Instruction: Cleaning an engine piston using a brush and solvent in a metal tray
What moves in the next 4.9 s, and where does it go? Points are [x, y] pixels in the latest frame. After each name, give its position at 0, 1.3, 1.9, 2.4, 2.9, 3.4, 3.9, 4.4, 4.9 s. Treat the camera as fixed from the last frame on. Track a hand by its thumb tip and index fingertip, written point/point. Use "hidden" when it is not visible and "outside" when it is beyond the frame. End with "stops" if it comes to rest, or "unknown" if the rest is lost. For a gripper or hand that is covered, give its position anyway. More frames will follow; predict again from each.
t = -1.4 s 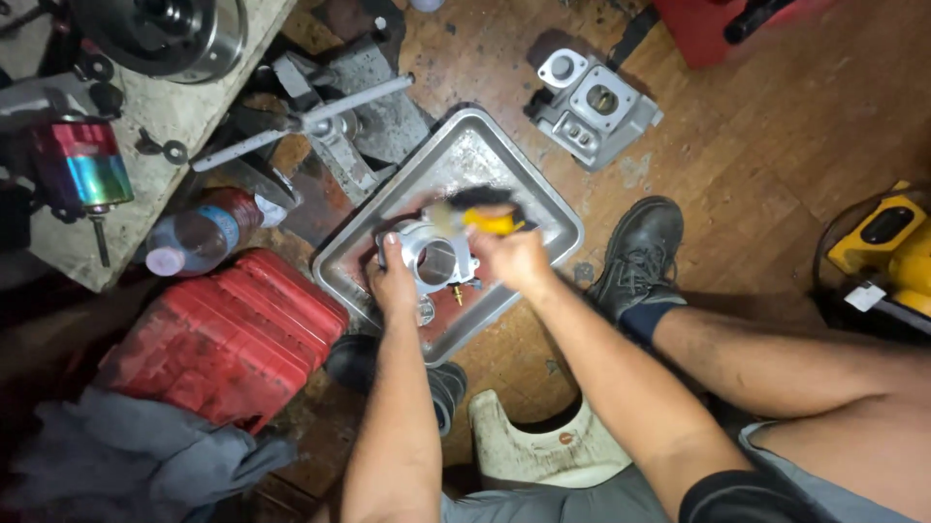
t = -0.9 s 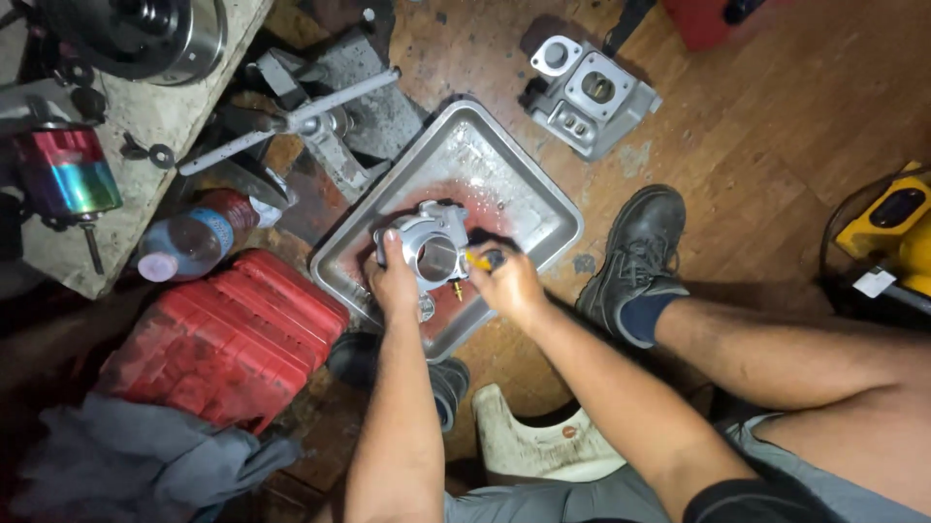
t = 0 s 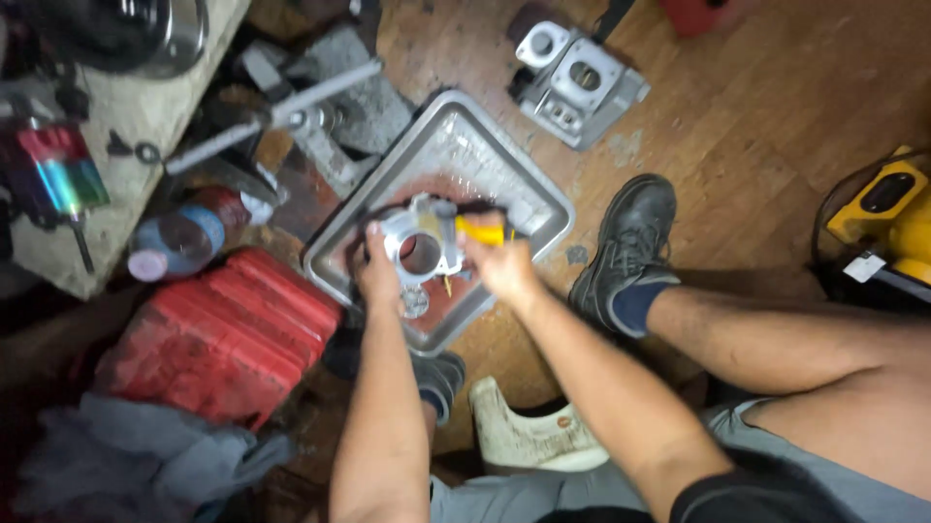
silver engine cylinder block: [419, 244] [405, 269] [417, 251] [420, 244] [436, 248] [448, 248] [432, 265] [432, 268] [423, 264]
yellow-handled brush: [474, 230] [379, 247] [481, 249] [489, 234] [510, 242] [528, 229] [427, 227] [428, 251] [457, 244]
left hand: [375, 217]/[377, 233] [370, 235]/[390, 231] [358, 226]/[381, 240] [384, 220]/[368, 244] [427, 233]/[387, 242] [466, 284]/[444, 239] [467, 272]/[392, 246] [464, 294]/[393, 239] [450, 303]/[387, 236]
right hand: [463, 240]/[464, 243] [397, 250]/[405, 244] [464, 250]/[470, 257] [477, 250]/[478, 238] [497, 258]/[499, 239] [514, 250]/[524, 245] [420, 256]/[433, 249] [436, 255]/[418, 248] [460, 256]/[455, 241]

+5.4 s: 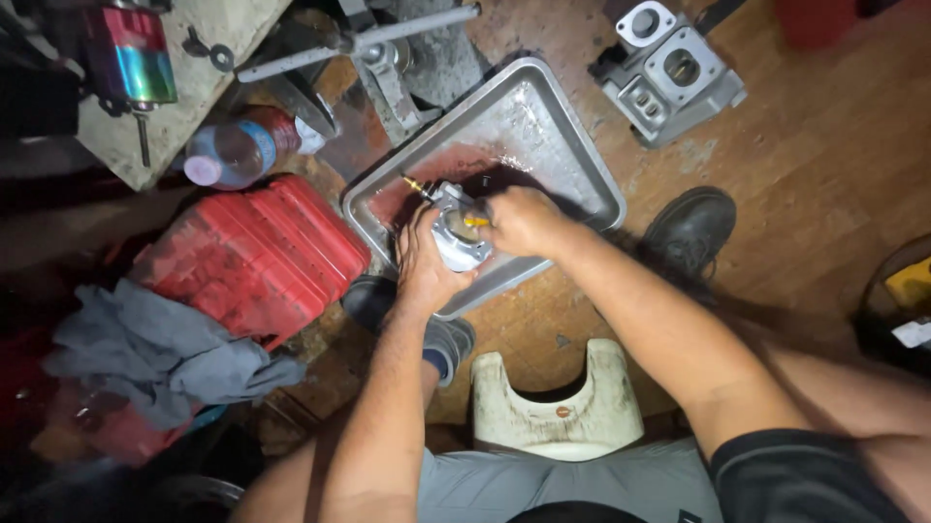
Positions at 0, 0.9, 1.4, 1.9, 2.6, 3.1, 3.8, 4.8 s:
silver engine cylinder block: [458, 230] [466, 241] [477, 213] [476, 214] [466, 211] [475, 202] [471, 215] [466, 206]
yellow-handled brush: [473, 221] [487, 227] [574, 204] [529, 238] [529, 221] [537, 209] [511, 204] [525, 235]
left hand: [473, 274]/[438, 208] [484, 275]/[451, 213] [468, 271]/[495, 234] [488, 277]/[481, 219] [479, 266]/[452, 197] [492, 266]/[461, 179] [471, 257]/[472, 168] [486, 231]/[427, 188]
right hand: [470, 235]/[474, 230] [485, 235]/[480, 225] [556, 222]/[553, 211] [510, 259]/[505, 244] [514, 214]/[512, 210] [529, 199]/[528, 194] [495, 212]/[495, 195] [516, 234]/[515, 223]

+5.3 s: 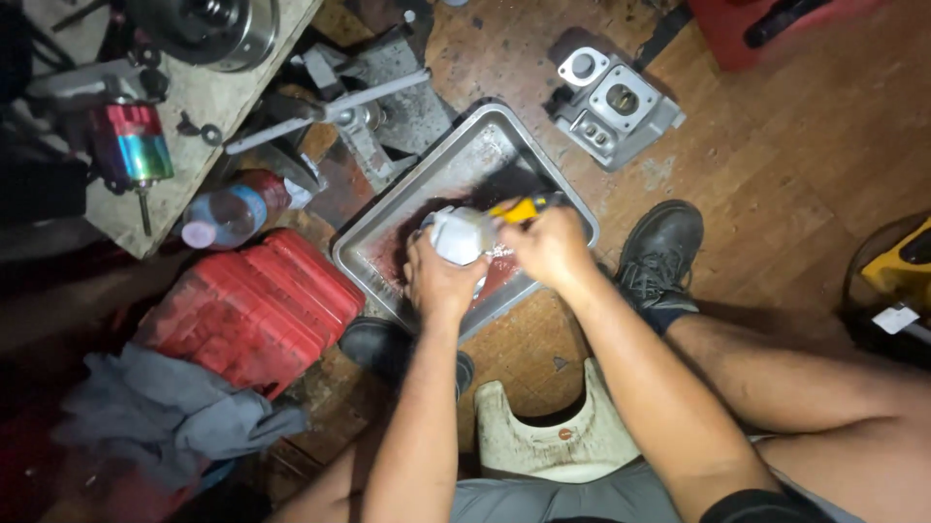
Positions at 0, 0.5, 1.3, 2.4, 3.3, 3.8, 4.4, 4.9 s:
silver engine cylinder block: [460, 237] [469, 249] [464, 257] [468, 267] [470, 274] [459, 268] [466, 263] [472, 265]
yellow-handled brush: [514, 214] [479, 223] [475, 247] [521, 234] [485, 242] [524, 233] [501, 217] [506, 228]
left hand: [484, 260]/[430, 229] [499, 276]/[446, 244] [494, 287]/[427, 246] [490, 301]/[437, 255] [490, 307]/[446, 255] [475, 300]/[435, 253] [479, 301]/[442, 253] [486, 297]/[442, 247]
right hand: [495, 239]/[503, 238] [480, 253]/[492, 241] [473, 270]/[480, 251] [525, 239]/[526, 226] [470, 266]/[486, 270] [508, 253]/[515, 256] [480, 241]/[488, 240] [498, 240]/[514, 247]

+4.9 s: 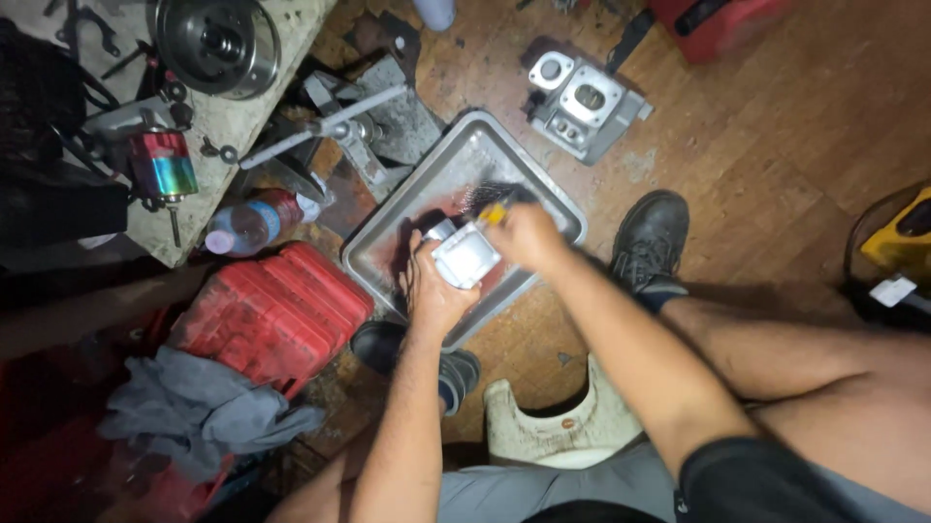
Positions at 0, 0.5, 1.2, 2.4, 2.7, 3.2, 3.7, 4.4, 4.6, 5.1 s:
silver engine cylinder block: [463, 253] [463, 249] [466, 223] [459, 233] [457, 237] [456, 238] [445, 243] [442, 242] [447, 244] [451, 247]
yellow-handled brush: [492, 216] [526, 215] [477, 241] [463, 256] [470, 240] [519, 218] [448, 244] [438, 251] [465, 240] [458, 223]
left hand: [478, 283]/[434, 237] [468, 291]/[428, 232] [488, 260]/[445, 221] [480, 270]/[429, 231] [488, 264]/[432, 230] [483, 279]/[444, 247] [477, 277]/[423, 243] [476, 279]/[408, 246] [472, 278]/[405, 247] [478, 276]/[427, 245]
right hand: [485, 227]/[501, 235] [523, 215]/[534, 214] [475, 246]/[494, 250] [462, 268]/[474, 254] [472, 263]/[491, 259] [515, 229]/[526, 233] [448, 262]/[476, 260] [447, 265]/[454, 247] [463, 260]/[475, 242] [452, 251]/[479, 252]

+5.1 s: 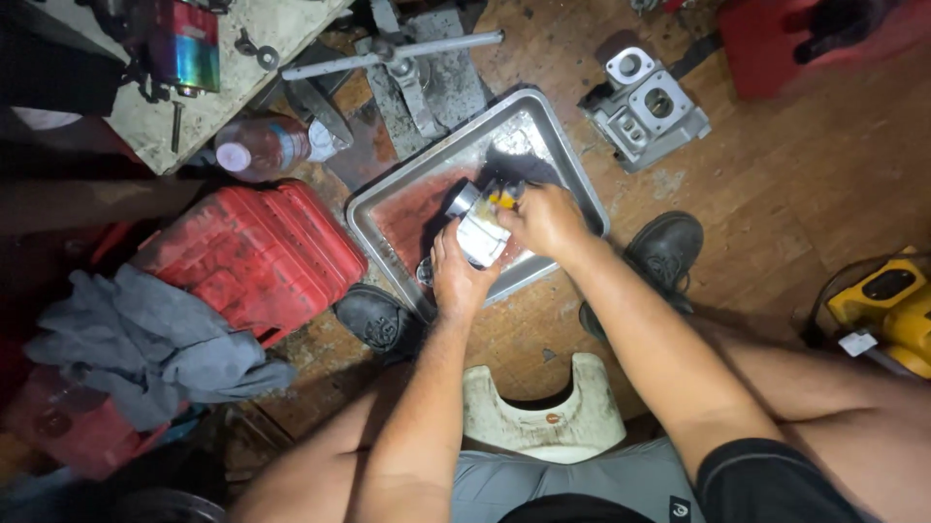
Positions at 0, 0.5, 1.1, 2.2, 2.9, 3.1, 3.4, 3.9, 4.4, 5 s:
silver engine cylinder block: [479, 224] [488, 219] [487, 218] [475, 206] [471, 209] [471, 204] [466, 216] [466, 204] [469, 204] [473, 198]
yellow-handled brush: [500, 200] [523, 185] [553, 185] [497, 238] [503, 234] [517, 230] [546, 208] [516, 253] [491, 246] [493, 253]
left hand: [499, 260]/[457, 216] [499, 264]/[454, 215] [494, 258]/[455, 214] [464, 214]/[435, 220] [464, 212]/[436, 222] [468, 207]/[432, 212] [455, 211]/[430, 226] [446, 199]/[462, 216] [448, 203]/[479, 217] [444, 205]/[477, 218]
right hand: [489, 228]/[514, 235] [510, 208]/[525, 219] [527, 201]/[533, 206] [492, 248]/[495, 248] [507, 247]/[500, 237] [516, 244]/[515, 231] [547, 219]/[548, 211] [509, 262]/[508, 253] [488, 253]/[489, 239] [488, 262]/[489, 248]

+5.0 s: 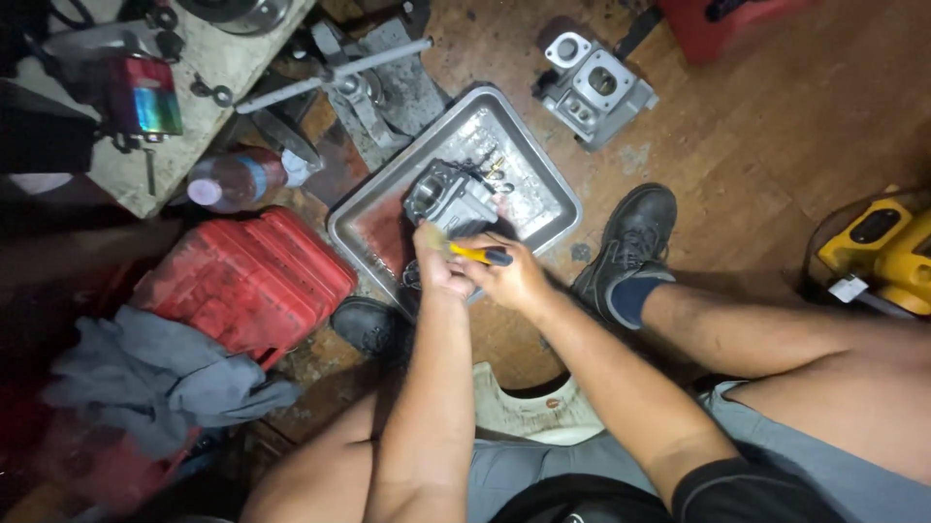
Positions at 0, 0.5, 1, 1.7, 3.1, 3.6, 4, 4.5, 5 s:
silver engine cylinder block: [449, 202] [424, 210] [423, 214] [428, 211] [423, 217] [423, 218] [421, 216] [421, 224] [415, 207]
yellow-handled brush: [468, 251] [519, 202] [461, 210] [470, 237] [503, 211] [520, 217] [507, 208] [504, 221] [514, 212]
left hand: [422, 212]/[458, 220] [407, 216]/[435, 228] [402, 217]/[434, 225] [418, 209]/[443, 221] [409, 213]/[431, 228] [409, 218]/[430, 233] [406, 220]/[426, 236] [401, 219]/[425, 235] [381, 198]/[393, 228]
right hand: [465, 260]/[464, 247] [499, 205]/[501, 207] [448, 222]/[450, 212] [466, 237]/[465, 228] [486, 212]/[490, 204] [511, 224]/[518, 228] [488, 210]/[492, 197] [495, 220]/[499, 209] [504, 227]/[508, 226]

